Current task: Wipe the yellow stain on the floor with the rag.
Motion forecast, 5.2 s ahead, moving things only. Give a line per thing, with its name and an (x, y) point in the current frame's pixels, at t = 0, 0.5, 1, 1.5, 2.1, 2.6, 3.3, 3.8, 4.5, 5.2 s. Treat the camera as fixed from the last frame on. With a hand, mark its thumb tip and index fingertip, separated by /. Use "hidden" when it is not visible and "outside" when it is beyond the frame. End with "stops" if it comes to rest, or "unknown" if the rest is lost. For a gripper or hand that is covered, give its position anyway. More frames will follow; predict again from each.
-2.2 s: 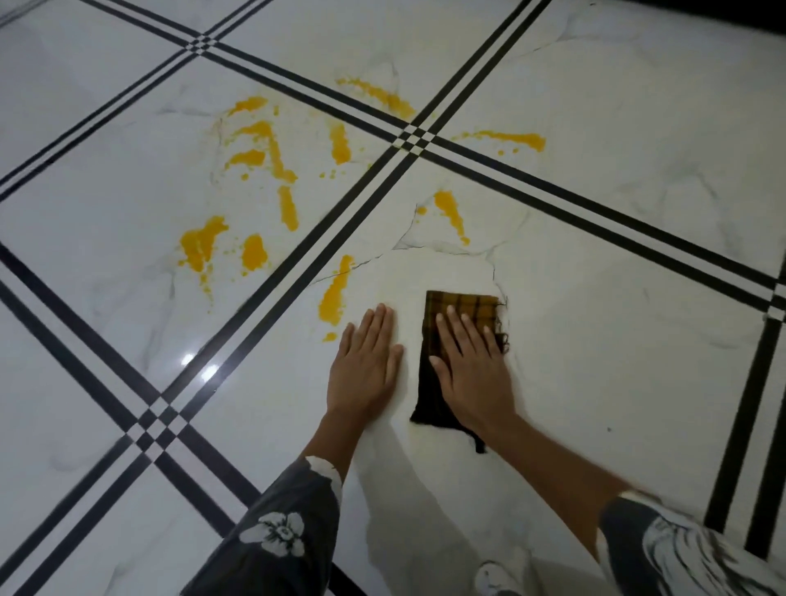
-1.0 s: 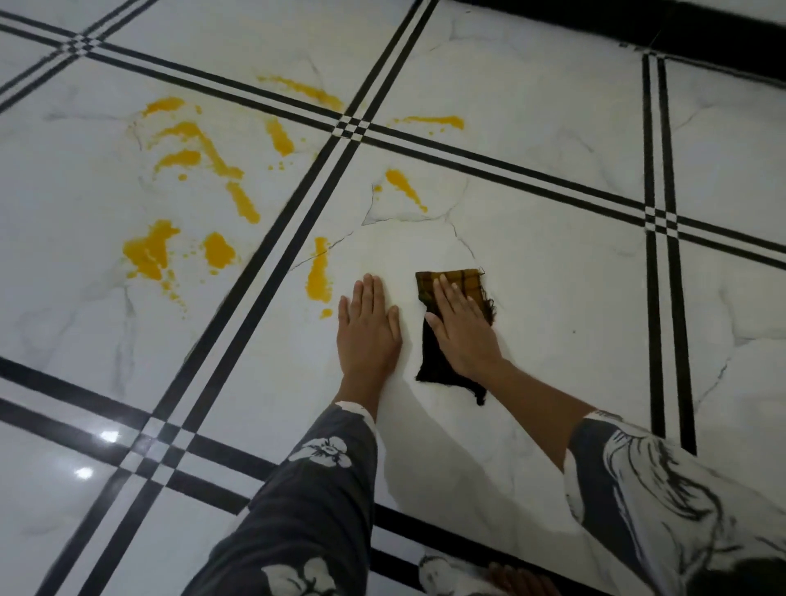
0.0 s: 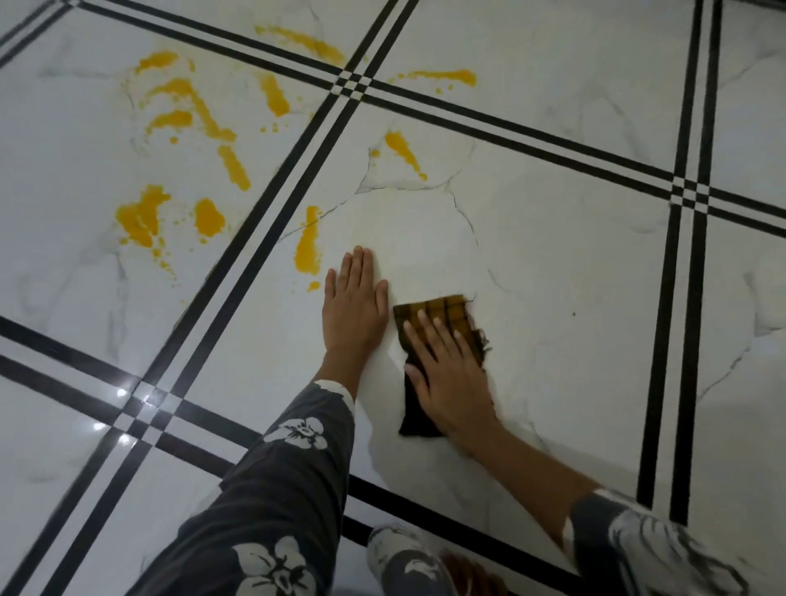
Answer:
brown and black plaid rag: (438, 365) (434, 354) (448, 293) (445, 306) (405, 304) (430, 286) (438, 237) (430, 173) (369, 162) (436, 187)
left hand: (379, 280)/(362, 247) (378, 279)/(362, 247) (380, 278)/(364, 245) (378, 275)/(359, 246) (437, 291)/(403, 260) (457, 280)/(446, 240) (463, 227)/(460, 196) (450, 162)/(451, 137) (386, 148)/(372, 125) (459, 175)/(444, 147)
right hand: (412, 358)/(416, 320) (404, 349)/(406, 310) (424, 282)/(432, 253) (417, 294)/(425, 261) (500, 301)/(514, 275) (499, 301)/(512, 274) (496, 241)/(512, 215) (495, 193)/(506, 168) stops

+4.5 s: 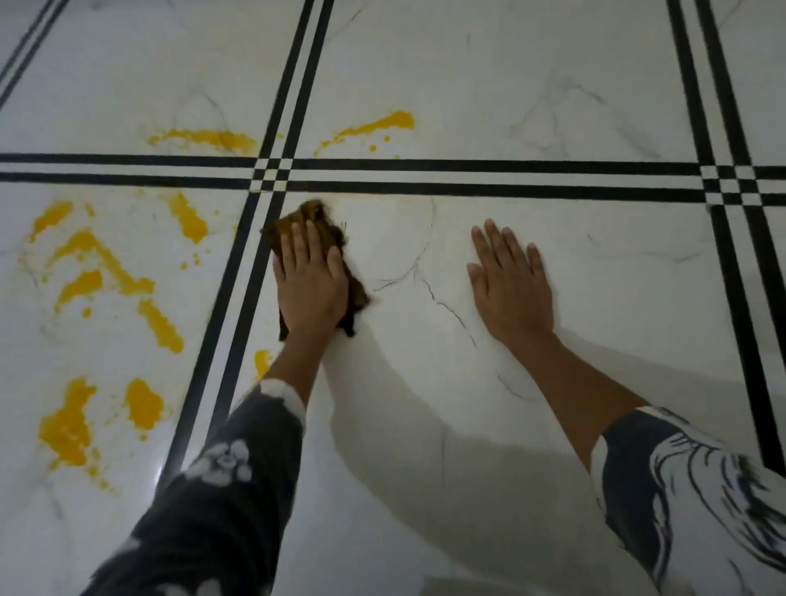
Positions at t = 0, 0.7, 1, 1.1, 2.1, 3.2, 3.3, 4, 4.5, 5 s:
brown and black plaid rag: (314, 268) (402, 276) (344, 245) (344, 274) (425, 366) (388, 274) (394, 250) (430, 151) (386, 166) (347, 193)
left hand: (329, 248)/(305, 222) (425, 257)/(398, 224) (368, 223)/(338, 197) (382, 254)/(338, 226) (461, 352)/(427, 302) (416, 254)/(392, 218) (426, 230)/(404, 195) (456, 135)/(444, 107) (403, 145)/(376, 122) (363, 167)/(333, 149)
right hand: (476, 262)/(481, 225) (475, 264)/(480, 227) (474, 264)/(479, 227) (479, 263)/(482, 228) (500, 357)/(507, 309) (451, 218)/(462, 182) (447, 192)/(452, 160) (470, 137)/(475, 111) stops

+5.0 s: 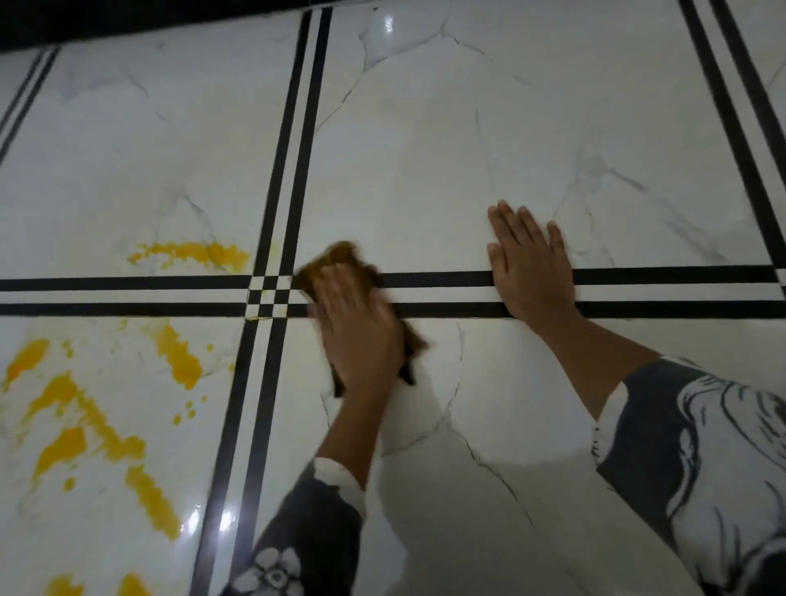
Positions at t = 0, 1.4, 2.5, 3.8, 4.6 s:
brown and black plaid rag: (357, 318) (459, 411) (638, 383) (416, 536) (453, 368)
left hand: (374, 291)/(337, 266) (487, 394)/(457, 347) (679, 374)/(660, 321) (454, 509)/(383, 462) (401, 317)/(467, 308)
right hand: (495, 244)/(498, 206) (592, 389)/(592, 335) (781, 434)/(781, 375) (709, 458)/(777, 423) (512, 304)/(506, 315)

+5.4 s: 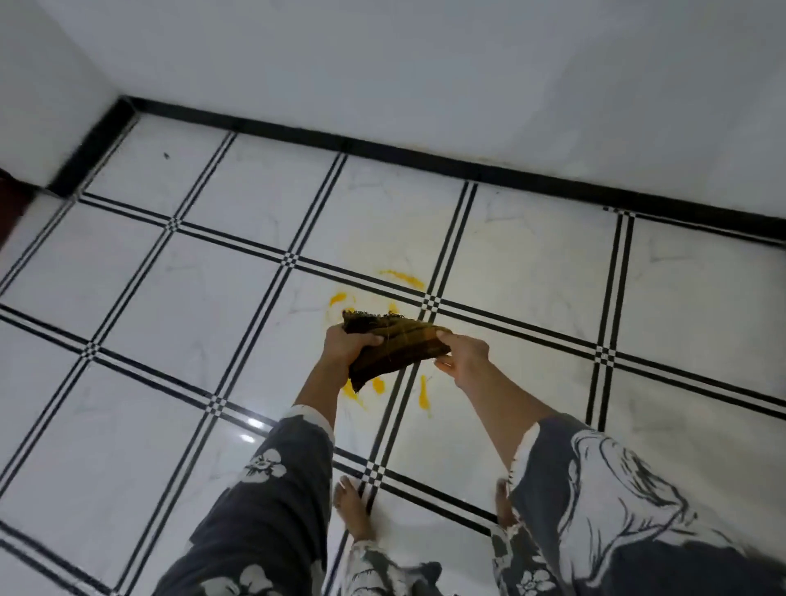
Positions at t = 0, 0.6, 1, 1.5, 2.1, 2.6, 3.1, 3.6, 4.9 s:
brown and black plaid rag: (392, 345) (271, 363) (248, 384) (321, 382) (360, 386) (366, 376) (367, 365) (363, 362) (426, 401)
left hand: (383, 345)/(373, 330) (277, 367)/(281, 352) (250, 385)/(262, 367) (322, 384)/(331, 376) (360, 404)/(376, 395) (377, 383)/(389, 369) (376, 367)/(384, 350) (373, 362)/(378, 345) (436, 407)/(446, 391)
right hand: (433, 337)/(444, 339) (339, 389)/(340, 395) (294, 442)/(290, 451) (339, 401)/(330, 413) (386, 394)/(398, 389) (385, 401)/(399, 398) (384, 402)/(398, 397) (384, 402)/(399, 396) (429, 445)/(448, 444)

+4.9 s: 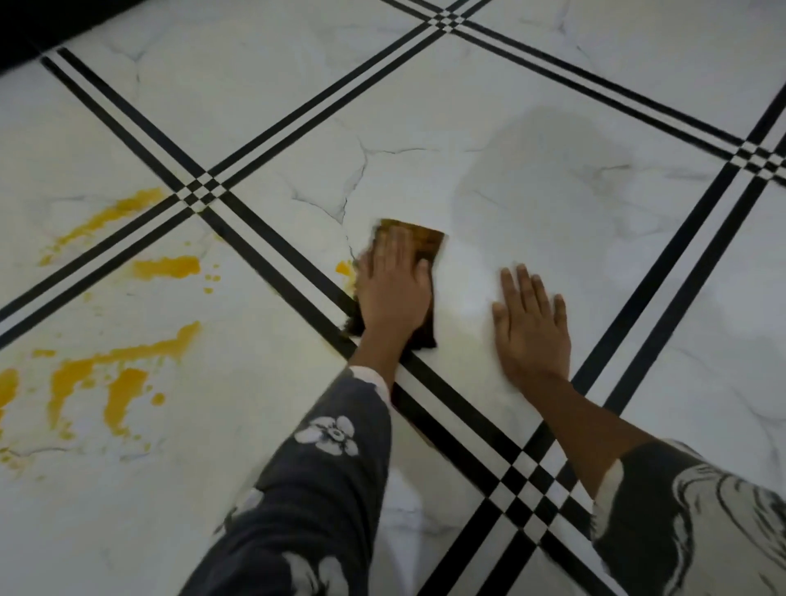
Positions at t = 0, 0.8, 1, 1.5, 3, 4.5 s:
brown and black plaid rag: (399, 285) (354, 332) (334, 301) (202, 497) (172, 494) (11, 392)
left hand: (420, 261)/(397, 229) (376, 301)/(340, 274) (357, 277)/(337, 243) (233, 459)/(217, 412) outside outside
right hand: (500, 304)/(510, 267) (500, 303)/(510, 267) (499, 304)/(513, 269) (230, 427)/(257, 366) (94, 482)/(167, 426) outside

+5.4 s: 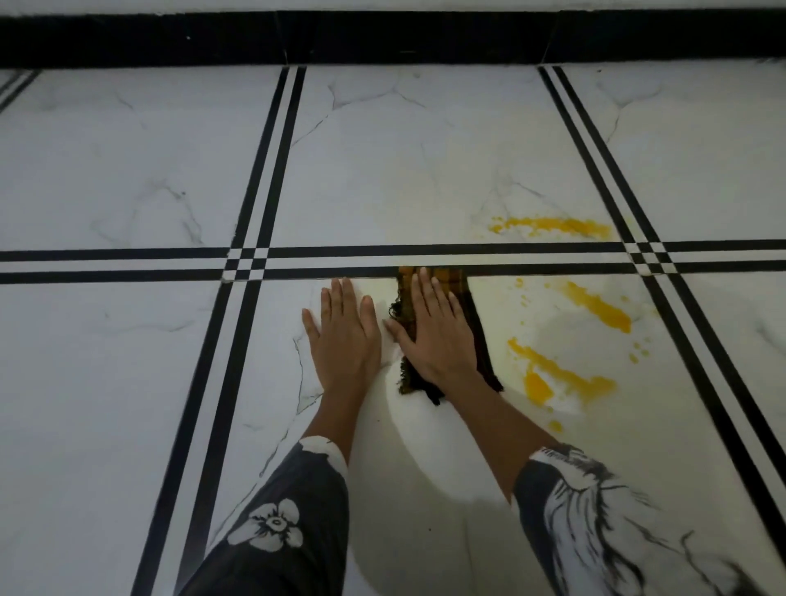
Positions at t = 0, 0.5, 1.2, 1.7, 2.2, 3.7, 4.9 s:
brown and black plaid rag: (442, 332) (396, 360) (383, 354) (395, 321) (399, 345) (438, 367) (530, 417)
left hand: (365, 300)/(342, 275) (324, 309)/(313, 292) (313, 321)/(287, 291) (316, 323)/(292, 291) (315, 322)/(291, 290) (332, 316)/(294, 289) (432, 343)/(406, 306)
right hand: (390, 317)/(417, 272) (408, 300)/(382, 302) (339, 338)/(348, 302) (355, 303)/(366, 271) (357, 330)/(356, 306) (400, 352)/(403, 322) (486, 399)/(487, 360)

